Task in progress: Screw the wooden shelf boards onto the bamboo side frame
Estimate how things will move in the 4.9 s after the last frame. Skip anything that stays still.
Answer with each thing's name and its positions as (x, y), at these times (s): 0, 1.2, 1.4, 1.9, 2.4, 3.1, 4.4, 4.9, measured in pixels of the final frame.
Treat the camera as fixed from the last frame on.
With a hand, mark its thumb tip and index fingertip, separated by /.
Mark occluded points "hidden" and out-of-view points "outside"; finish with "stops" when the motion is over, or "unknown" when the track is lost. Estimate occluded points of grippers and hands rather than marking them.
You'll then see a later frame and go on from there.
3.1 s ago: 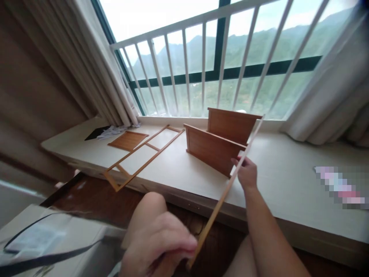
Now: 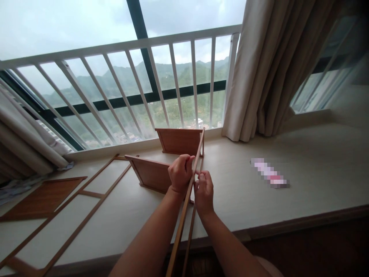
wooden shelf board: (156, 175) (147, 175) (147, 176) (145, 174) (150, 175) (155, 174) (157, 177) (157, 178)
bamboo side frame: (189, 196) (188, 205) (187, 205) (187, 201) (191, 205) (192, 206) (195, 209) (195, 207)
left hand: (192, 158)/(191, 161) (171, 168)/(177, 165) (173, 169)/(178, 166) (184, 178)/(184, 177) (186, 173)/(185, 172) (191, 173)/(190, 171) (193, 172)/(192, 172) (197, 175)/(197, 169)
right hand: (203, 175)/(195, 177) (193, 198)/(188, 204) (180, 204)/(175, 201) (180, 189)/(176, 188) (198, 191)/(199, 201) (201, 170)/(204, 182) stops

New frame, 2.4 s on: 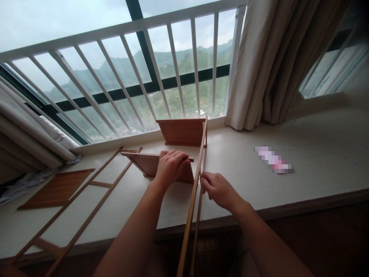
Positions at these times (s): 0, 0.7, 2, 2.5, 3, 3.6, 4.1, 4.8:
metal hex key: hidden hidden hidden hidden hidden hidden (220, 180) (212, 159)
left hand: (189, 160)/(188, 160) (195, 160)/(194, 159) (196, 160)/(195, 159) (200, 162)/(200, 156) (204, 165)/(205, 157) stops
right hand: (201, 178)/(203, 187) (205, 157)/(207, 169) (204, 158)/(206, 169) (203, 159)/(205, 168) (205, 159)/(206, 170) (211, 162)/(208, 162) (210, 170)/(211, 170) (222, 163)/(222, 160)

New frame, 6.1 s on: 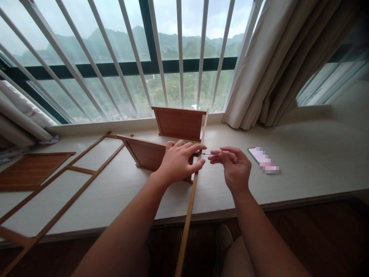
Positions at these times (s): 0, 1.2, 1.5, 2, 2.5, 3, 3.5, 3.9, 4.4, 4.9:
right hand: (221, 153)/(222, 149) (218, 157)/(219, 151) (218, 155)/(219, 156) (219, 157)/(221, 155) (219, 156)/(220, 154) (221, 157)/(216, 155) (217, 156)/(216, 166) (218, 154)/(215, 165) (219, 155)/(217, 165) (218, 155)/(219, 166)

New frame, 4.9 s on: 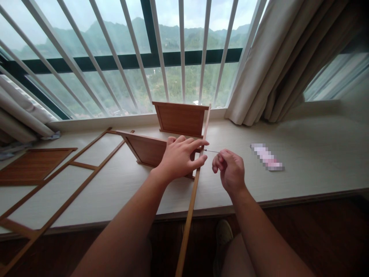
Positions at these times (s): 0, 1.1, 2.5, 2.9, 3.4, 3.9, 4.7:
right hand: (221, 151)/(222, 163) (221, 152)/(223, 165) (222, 153)/(218, 155) (222, 153)/(218, 152) stops

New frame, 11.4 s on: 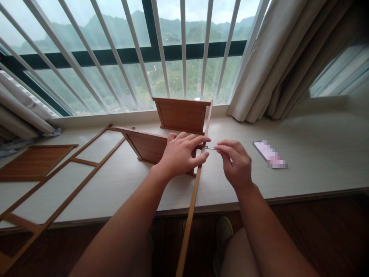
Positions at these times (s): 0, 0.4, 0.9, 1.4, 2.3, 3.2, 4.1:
right hand: (220, 151)/(214, 149) (222, 150)/(217, 147) (222, 150)/(217, 148) (223, 150)/(216, 148) (220, 150)/(217, 150) (221, 149)/(219, 155) (223, 148)/(220, 157)

